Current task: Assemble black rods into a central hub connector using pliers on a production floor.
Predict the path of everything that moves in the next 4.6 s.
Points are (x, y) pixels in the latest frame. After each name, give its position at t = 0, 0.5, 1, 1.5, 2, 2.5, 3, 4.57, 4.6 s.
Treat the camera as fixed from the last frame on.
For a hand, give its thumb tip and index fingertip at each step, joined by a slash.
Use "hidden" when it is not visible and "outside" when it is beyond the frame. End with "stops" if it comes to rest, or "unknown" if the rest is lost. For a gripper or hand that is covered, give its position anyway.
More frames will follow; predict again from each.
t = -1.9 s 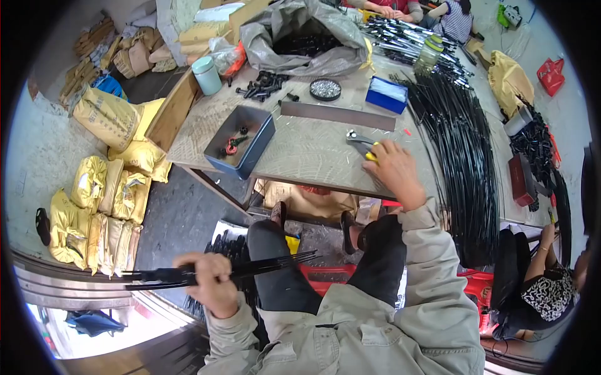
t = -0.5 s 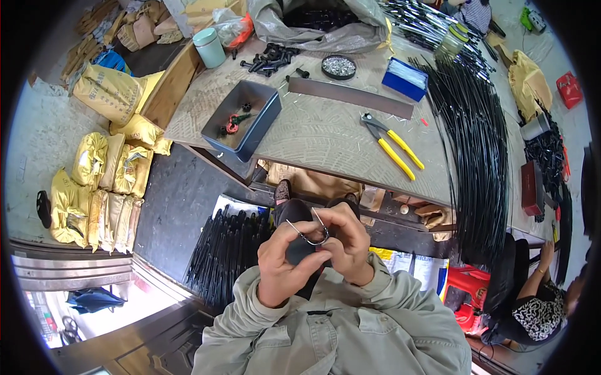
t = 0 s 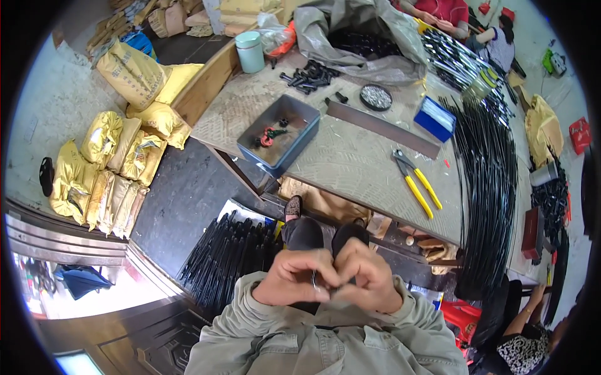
wired bundle of black rods: (321, 281) (325, 269) (326, 242) (364, 248) (368, 242) (364, 238) (362, 240) (311, 295) (311, 294)
black plastic hub connector: hidden hidden (320, 217) (376, 233) (374, 228) (369, 227) (368, 234) (309, 299) (309, 296)
left hand: (328, 293)/(334, 273) (332, 279)/(337, 267) (334, 254)/(329, 231) (376, 258)/(374, 237) (376, 250)/(371, 233) (369, 246)/(363, 229) (361, 251)/(358, 228) (305, 296)/(310, 285) (305, 299)/(310, 288)
right hand: (330, 293)/(334, 277) (284, 121)/(285, 119) (330, 215)/(322, 202) (382, 226)/(373, 223) (376, 217)/(379, 217) (370, 247)/(376, 222) (370, 236)/(373, 228) (321, 306)/(326, 286) (323, 307)/(327, 288)

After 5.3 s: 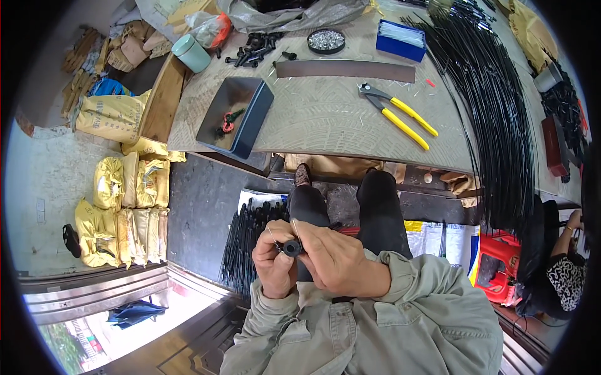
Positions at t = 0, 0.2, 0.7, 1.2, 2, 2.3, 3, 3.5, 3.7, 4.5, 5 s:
yellow-handled pliers: (395, 111) (395, 111) (395, 111) (395, 111) (395, 111) (389, 107) (346, 221) (343, 240) (363, 275) (368, 270) (359, 249)
wired bundle of black rods: (290, 249) (295, 249) (277, 244) (285, 274) (296, 273) (286, 253) (285, 253) (284, 254) (297, 282) (312, 279) (310, 268)
black plastic hub connector: (292, 248) (297, 247) (275, 241) (282, 274) (293, 271) (282, 250) (281, 250) (280, 252) (294, 281) (309, 279) (307, 267)
left hand: (291, 258)/(291, 242) (294, 252)/(294, 239) (288, 245)/(269, 223) (291, 276)/(282, 244) (326, 294)/(318, 258) (270, 264)/(305, 240) (269, 263)/(302, 242) (285, 262)/(297, 228) (317, 304)/(319, 253) (332, 310)/(334, 259) (337, 290)/(325, 247)
right hand: (301, 252)/(300, 222) (304, 252)/(301, 219) (292, 242)/(280, 221) (306, 260)/(290, 249) (339, 230)/(328, 219) (391, 119)/(403, 109) (344, 207)/(328, 200) (342, 233)/(339, 221) (379, 278)/(363, 258) (394, 280)/(376, 254) (382, 254)/(369, 236)

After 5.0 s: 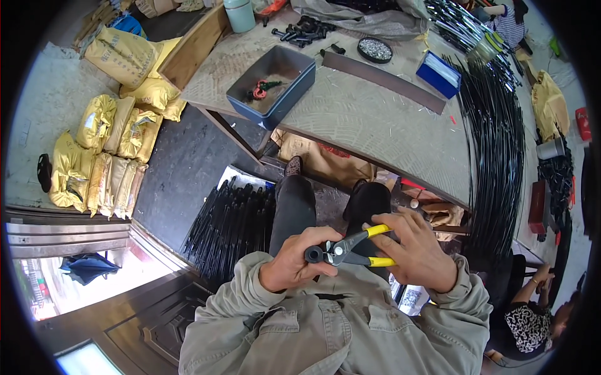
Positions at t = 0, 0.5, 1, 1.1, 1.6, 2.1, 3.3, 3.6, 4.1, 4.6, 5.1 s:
yellow-handled pliers: (364, 247) (353, 228) (390, 46) (387, 44) (394, 31) (357, 144) (413, 211) (404, 219) (393, 210) (363, 201) (346, 233)
wired bundle of black rods: (316, 256) (301, 229) (300, 222) (294, 216) (286, 207) (315, 216) (331, 250) (331, 247) (323, 241) (303, 235) (292, 239)
black plastic hub connector: (314, 254) (300, 226) (299, 218) (293, 212) (285, 204) (314, 212) (329, 247) (331, 244) (321, 238) (300, 231) (291, 236)
left hand: (339, 283)/(338, 237) (297, 238)/(319, 207) (302, 221)/(319, 202) (289, 217)/(315, 200) (279, 206)/(308, 195) (301, 216)/(332, 203) (320, 256)/(349, 234) (322, 252)/(347, 227) (311, 247)/(336, 222) (291, 240)/(321, 217) (283, 247)/(315, 220)
right hand: (381, 257)/(375, 237) (352, 245)/(350, 230) (389, 58)/(392, 55) (387, 57)/(392, 55) (388, 48)/(392, 48) (335, 212)/(338, 208) (347, 243)/(356, 233) (336, 245)/(347, 235) (328, 239)/(339, 230) (310, 238)/(317, 225) (375, 228)/(369, 223)

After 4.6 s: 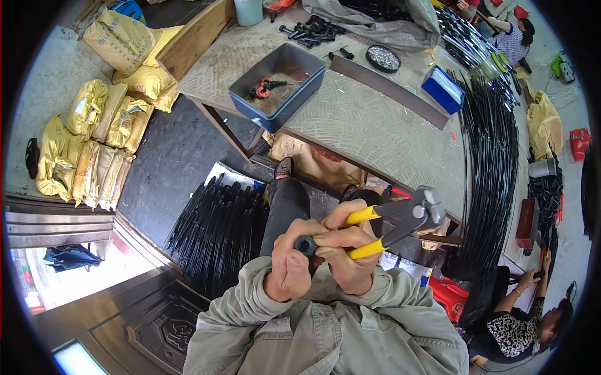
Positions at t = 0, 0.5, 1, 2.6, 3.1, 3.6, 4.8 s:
yellow-handled pliers: (385, 227) (355, 247) (417, 176) (414, 55) (392, 194) (392, 220) (347, 243)
wired bundle of black rods: (307, 250) (294, 252) (283, 250) hidden (318, 251) (319, 268) (280, 252)
black plastic hub connector: (304, 246) (293, 250) (281, 247) hidden (317, 247) (317, 264) (277, 249)
left hand: (297, 257)/(325, 231) (287, 262)/(317, 232) (266, 259)/(309, 237) unknown
right hand: (315, 254)/(322, 241) (374, 241)/(370, 237) (397, 196)/(402, 186) (398, 62)/(398, 60) (343, 250)/(347, 242) (331, 264)/(333, 253) (359, 241)/(351, 227)

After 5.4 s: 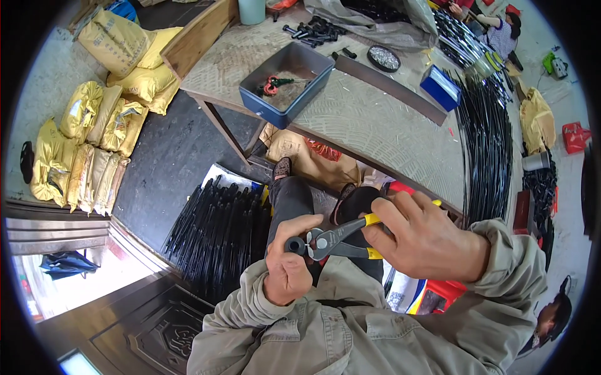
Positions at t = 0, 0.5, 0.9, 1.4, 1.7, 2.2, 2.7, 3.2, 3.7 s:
yellow-handled pliers: (364, 237) (379, 250) (389, 254) (401, 165) (446, 146) (444, 156) stops
wired bundle of black rods: (298, 249) (304, 250) (315, 256) (232, 240) (146, 258) (224, 215) hidden hidden hidden
black plastic hub connector: (295, 247) (301, 247) (313, 254) (157, 239) (91, 308) hidden hidden hidden hidden
left hand: (287, 253)/(313, 216) (285, 255)/(327, 237) (295, 264)/(332, 247) (143, 266)/(153, 206) (99, 308)/(72, 260) (247, 202)/(237, 187) (293, 219)/(291, 204) (295, 220)/(292, 205) (297, 223)/(293, 208)
right hand: (391, 241)/(377, 223) (394, 268)/(373, 257) (408, 269)/(390, 259) (409, 183)/(406, 169) (448, 158)/(451, 150) (540, 157)/(543, 150) (470, 146)/(484, 142) (467, 146)/(478, 129) (506, 119)/(510, 123)

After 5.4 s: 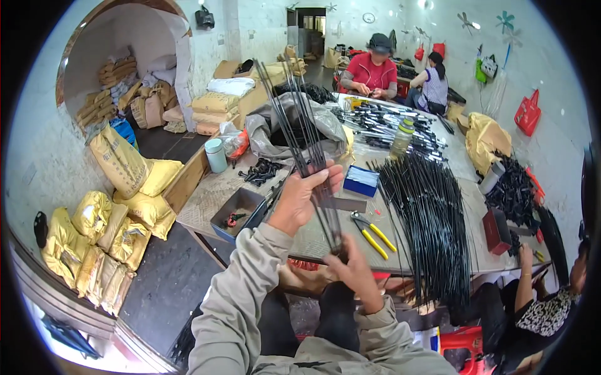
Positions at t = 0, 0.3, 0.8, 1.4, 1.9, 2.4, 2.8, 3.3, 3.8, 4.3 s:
loose bunch of black rods: (310, 169) (317, 194) (323, 190) (325, 195) (310, 191) (311, 196) (335, 209) (323, 214) (313, 232) (321, 227)
single black rod: hidden hidden hidden hidden (405, 137) (392, 265) (395, 260) (398, 253) stops
left hand: (322, 163)/(331, 161) (331, 205)/(339, 191) (341, 211)/(349, 196) (339, 205)/(346, 196) (328, 217)/(332, 198) (329, 209)/(333, 190) (302, 214)/(302, 195) (313, 250)/(321, 246) (302, 233)/(311, 205) (315, 273)/(328, 242)
right hand: (332, 249)/(335, 229) (325, 236)/(320, 231) (331, 239)/(324, 235) (343, 233)/(338, 233) (416, 142)/(415, 147) (370, 213)/(376, 215) (342, 242)/(329, 241) (325, 269)/(309, 266) (303, 279)/(295, 274) (337, 286)/(337, 279)

